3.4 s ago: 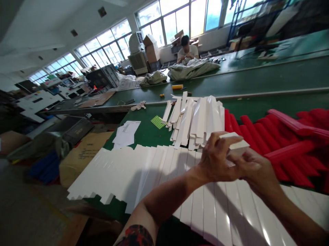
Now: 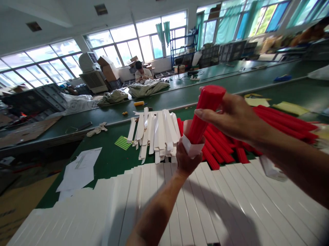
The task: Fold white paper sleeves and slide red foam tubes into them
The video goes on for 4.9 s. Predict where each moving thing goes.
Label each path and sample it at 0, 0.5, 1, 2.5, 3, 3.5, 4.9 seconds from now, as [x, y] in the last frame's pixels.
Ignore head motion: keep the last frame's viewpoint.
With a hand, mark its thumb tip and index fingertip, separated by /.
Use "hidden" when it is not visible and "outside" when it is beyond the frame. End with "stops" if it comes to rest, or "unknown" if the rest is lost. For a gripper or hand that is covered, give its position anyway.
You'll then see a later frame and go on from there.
white paper sleeve box: [191, 149] [187, 150] [183, 146] [191, 151] [187, 148] [189, 147] [196, 149]
red foam tube: [205, 113] [187, 132] [183, 141] hidden hidden hidden hidden
left hand: [198, 153]/[182, 138] [199, 153]/[175, 135] [199, 153]/[174, 135] [188, 143]/[192, 131] [189, 140]/[192, 129] [192, 145]/[196, 133] [189, 144]/[195, 132]
right hand: [193, 113]/[197, 115] [196, 130]/[183, 127] [183, 140]/[183, 129] [199, 141]/[192, 132] [180, 150]/[184, 138] [180, 151]/[184, 137] [286, 165]/[283, 167]

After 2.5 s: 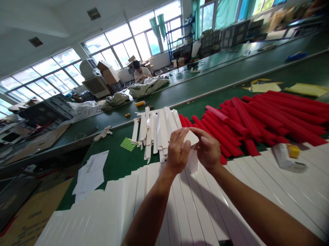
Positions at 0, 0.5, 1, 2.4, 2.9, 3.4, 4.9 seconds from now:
white paper sleeve box: [191, 150] [187, 147] [189, 145] [197, 148] [192, 146] [191, 151] [183, 146]
left hand: [187, 142]/[191, 129] [188, 139]/[191, 127] [191, 144]/[196, 131] [190, 142]/[194, 129] [186, 141]/[189, 128] [193, 141]/[197, 126] [188, 144]/[170, 130]
right hand: [200, 138]/[192, 130] [181, 149]/[185, 136] [181, 150]/[185, 136] [305, 156]/[301, 158] unknown

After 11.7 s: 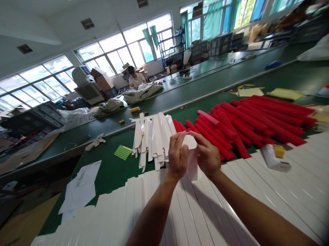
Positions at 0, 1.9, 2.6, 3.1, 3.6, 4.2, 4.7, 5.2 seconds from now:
white paper sleeve box: [191, 156] [199, 156] [197, 157] [193, 156] [189, 159] [191, 158] [190, 152] [190, 151]
left hand: [186, 147]/[187, 132] [191, 148]/[203, 135] [190, 148]/[200, 136] [187, 147]/[193, 135] [190, 145]/[195, 136] [194, 146]/[189, 127] [194, 148]/[198, 135] [201, 149]/[185, 135]
right hand: [197, 145]/[190, 133] [270, 143]/[266, 138] [287, 154]/[283, 156] [278, 163]/[287, 169] [257, 159]/[267, 166] [192, 141]/[196, 144] [191, 141]/[201, 147] [191, 161]/[197, 161]

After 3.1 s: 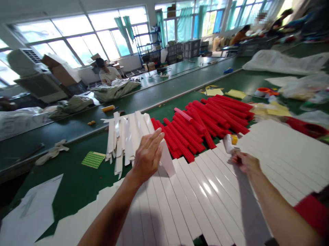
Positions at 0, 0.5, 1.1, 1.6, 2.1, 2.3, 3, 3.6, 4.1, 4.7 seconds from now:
white paper sleeve box: [166, 157] [162, 161] [163, 160] [163, 153] [164, 151] [149, 188] [122, 210] [122, 210] hidden hidden
white paper sleeve box: hidden hidden hidden hidden hidden hidden [103, 144] [99, 138] [136, 152] [164, 144]
left hand: [160, 148]/[165, 135] [163, 146]/[168, 135] [166, 146]/[160, 127] [166, 148]/[169, 135] [174, 148]/[157, 135] [153, 159]/[137, 147] [112, 163]/[107, 164] [99, 146]/[100, 153] [124, 127]/[127, 142] [170, 135]/[157, 127]
right hand: [232, 149]/[238, 153] [219, 149]/[226, 154] [163, 142]/[168, 144] [163, 141]/[173, 146] [166, 160]/[172, 159] [150, 190]/[158, 188] [125, 216]/[130, 217] [130, 184]/[131, 177] [137, 172]/[137, 150] [193, 134]/[194, 131]

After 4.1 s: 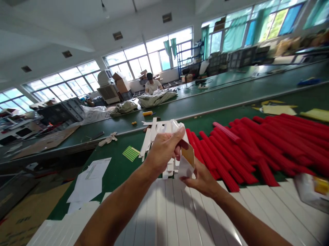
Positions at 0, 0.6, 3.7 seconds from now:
white paper sleeve box: [185, 157] [211, 158] [215, 167]
left hand: [186, 133]/[184, 146] [220, 152]/[203, 140] [215, 150]/[207, 134]
right hand: [180, 177]/[179, 156] [244, 158]/[245, 155] [217, 149]/[214, 140]

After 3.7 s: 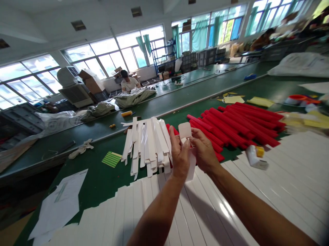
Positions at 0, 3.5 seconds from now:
left hand: [187, 139]/[180, 126] [186, 147]/[190, 136]
right hand: [188, 138]/[186, 131] [244, 157]/[250, 164]

